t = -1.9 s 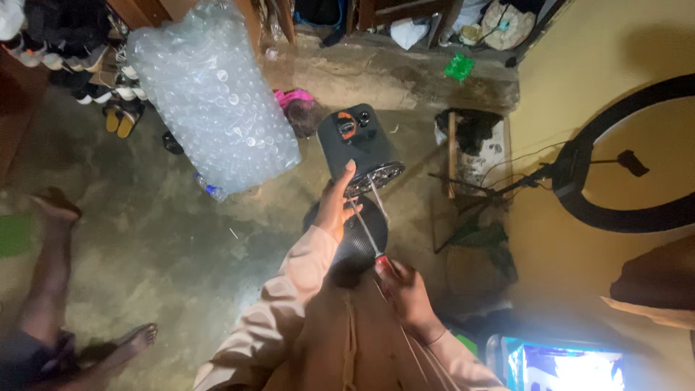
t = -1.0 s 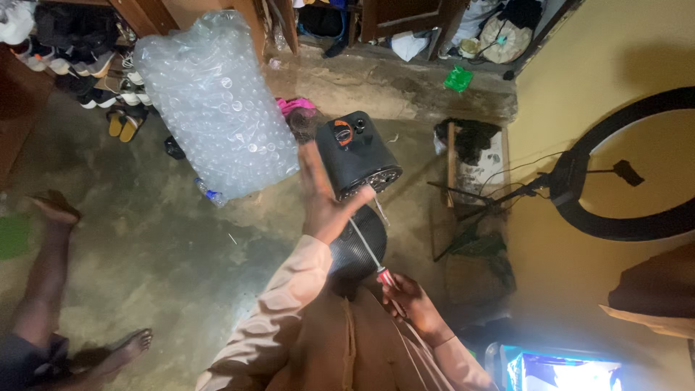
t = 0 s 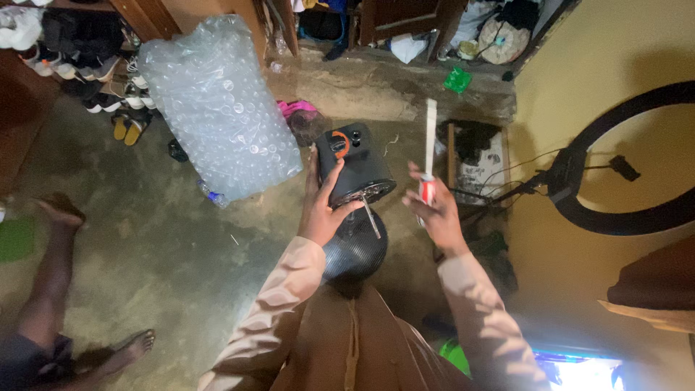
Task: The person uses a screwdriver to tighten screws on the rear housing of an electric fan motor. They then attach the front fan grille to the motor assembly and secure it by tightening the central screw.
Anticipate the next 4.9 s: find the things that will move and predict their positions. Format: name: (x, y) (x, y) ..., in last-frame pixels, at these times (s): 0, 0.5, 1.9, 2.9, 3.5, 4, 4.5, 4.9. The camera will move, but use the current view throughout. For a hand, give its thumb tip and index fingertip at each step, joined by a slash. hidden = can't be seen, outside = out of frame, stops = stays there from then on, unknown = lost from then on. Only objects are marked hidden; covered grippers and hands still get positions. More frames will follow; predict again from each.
red-and-white handled screwdriver: (428, 174) (404, 174) (417, 135) (433, 212) (373, 195) (408, 179) (466, 244) hidden
black fan motor with orange dial on a stand: (354, 165) (350, 177) (357, 184) outside stops
left hand: (363, 205)/(340, 158) (361, 209)/(336, 164) (356, 156)/(330, 130) (315, 254)/(321, 229) (352, 207)/(367, 202) (327, 230)/(345, 224) (320, 231)/(338, 223) (334, 243)/(335, 222)
right hand: (407, 203)/(412, 174) (386, 199)/(391, 175) (402, 164)/(409, 154) (422, 219)/(417, 223) (367, 220)/(371, 201) (399, 190)/(406, 181) (408, 223)/(431, 202) (352, 220)/(374, 190)

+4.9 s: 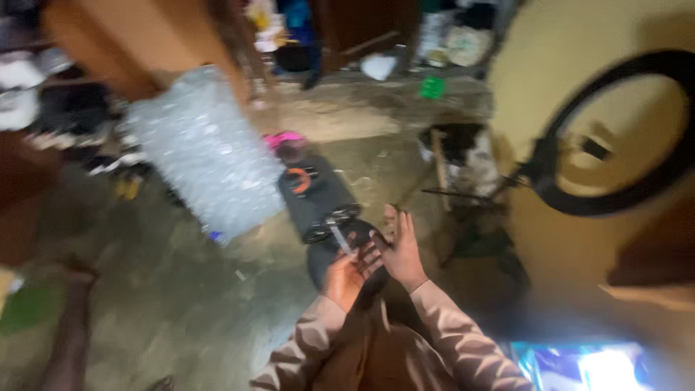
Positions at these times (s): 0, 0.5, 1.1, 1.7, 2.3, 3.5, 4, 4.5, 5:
black fan motor with orange dial on a stand: (318, 202) (372, 195) (370, 197) (372, 195) (373, 195) (376, 195) (376, 191) (381, 192) (376, 203)
left hand: (355, 254)/(357, 235) (376, 242)/(388, 234) (381, 239)/(389, 230) (382, 240)/(390, 230) (383, 239)/(390, 229) (348, 210)/(369, 216) (348, 226)/(355, 220) (386, 228)/(383, 217) (374, 228)/(361, 214)
right hand: (374, 233)/(398, 206) (374, 174)/(374, 160) (377, 173)/(373, 160) (378, 179)/(374, 162) (378, 174)/(376, 161) (363, 169)/(370, 160) (366, 160)/(383, 149) (417, 178)/(420, 159) (374, 250)/(376, 234)

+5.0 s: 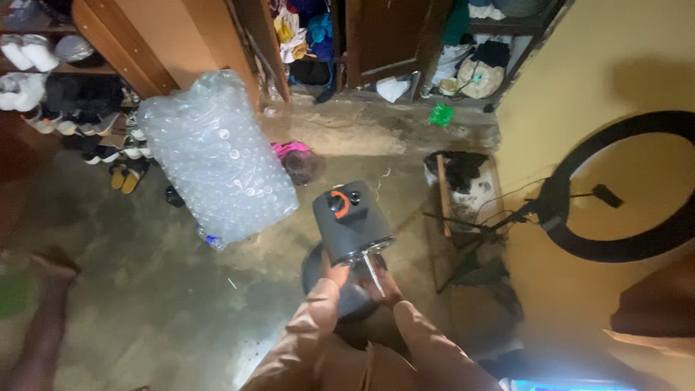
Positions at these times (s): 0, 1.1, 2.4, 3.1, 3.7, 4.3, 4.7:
black fan motor with orange dial on a stand: (352, 223) (373, 243) (370, 190) (383, 196) (387, 197) (363, 199) (363, 202)
left hand: (353, 249)/(338, 236) (370, 261)/(368, 255) (370, 221)/(364, 219) (373, 230)/(370, 229) (372, 241)/(370, 239) (365, 242)/(359, 236) (362, 239)/(359, 237)
right hand: (356, 272)/(356, 255) (372, 255)/(369, 254) (363, 245)/(364, 241) (361, 256)/(366, 252) (372, 250)/(371, 247) (362, 238)/(361, 242) (359, 242)/(359, 242)

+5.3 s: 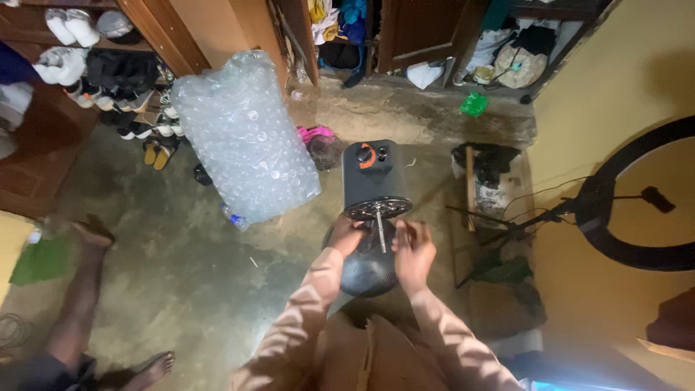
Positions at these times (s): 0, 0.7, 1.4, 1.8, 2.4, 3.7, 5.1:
black fan motor with orange dial on a stand: (375, 179) (376, 176) (385, 167) (389, 164) (383, 172) (381, 177) (378, 179)
left hand: (372, 232)/(373, 214) (372, 187)/(347, 168) (361, 222)/(373, 221) (388, 219)/(402, 220) (377, 224)/(386, 230) (364, 218)/(392, 220) (360, 205)/(348, 186)
right hand: (398, 225)/(400, 225) (379, 246)/(387, 247) (399, 234)/(387, 242) (402, 232)/(388, 239) (385, 235)/(384, 235) (380, 240)/(378, 243) (406, 204)/(409, 184)

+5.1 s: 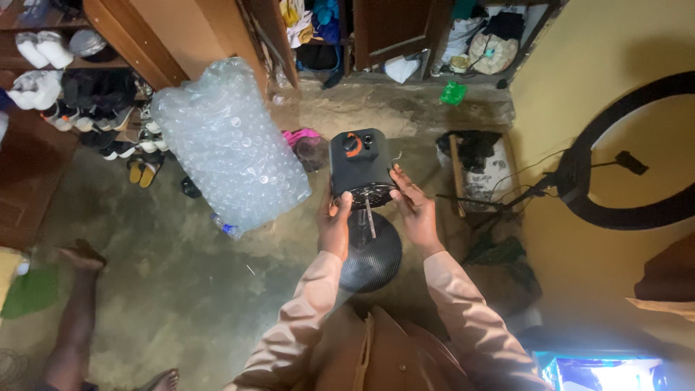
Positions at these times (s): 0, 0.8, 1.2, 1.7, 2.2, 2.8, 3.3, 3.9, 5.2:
black fan motor with orange dial on a stand: (362, 168) (341, 188) stops
round black fan grille with centre hole: hidden (572, 254) (572, 254) (453, 184) (468, 182) (431, 190) (336, 190) (287, 232) (359, 205)
left hand: (348, 198)/(335, 181) (319, 251)/(331, 237) (344, 242)/(350, 231) (372, 235)/(356, 212) (390, 229)/(364, 206) (347, 257)/(345, 234) (242, 307)/(233, 257) (212, 351)/(178, 312) (264, 272)/(263, 230)
right hand: (392, 194)/(394, 173) (357, 262)/(351, 258) (417, 247)/(415, 249) (532, 208)/(553, 204) (574, 219)/(581, 206) (549, 215)/(561, 203) (498, 219)/(485, 215) (467, 243)/(481, 242) (503, 248)/(495, 236)

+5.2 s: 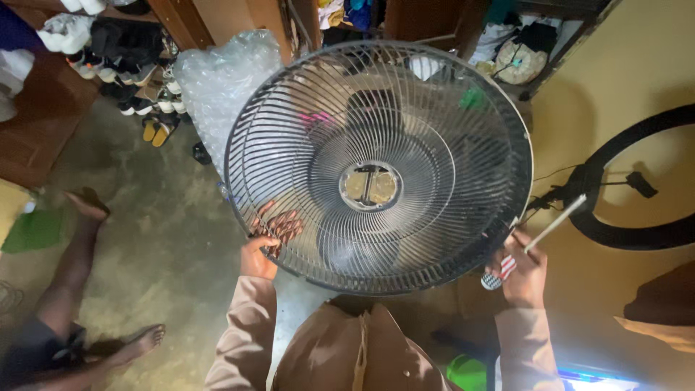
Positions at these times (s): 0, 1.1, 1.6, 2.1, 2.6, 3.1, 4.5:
red-and-white handled screwdriver: (528, 248) (488, 234) (483, 238) (486, 260) (473, 347) hidden (511, 274)
round black fan grille with centre hole: (371, 184) (381, 198) (379, 211) (379, 215) stops
left hand: (271, 243)/(273, 202) (298, 233)/(289, 218) (296, 229)/(294, 223) (291, 230)/(297, 224) (388, 266)/(399, 263) (394, 278)/(411, 271) (396, 278)/(409, 273)
right hand: (510, 240)/(503, 228) (476, 228)/(474, 223) (470, 229)/(465, 220) (468, 250)/(459, 245) (500, 345)/(488, 346) outside (488, 273)/(473, 275)

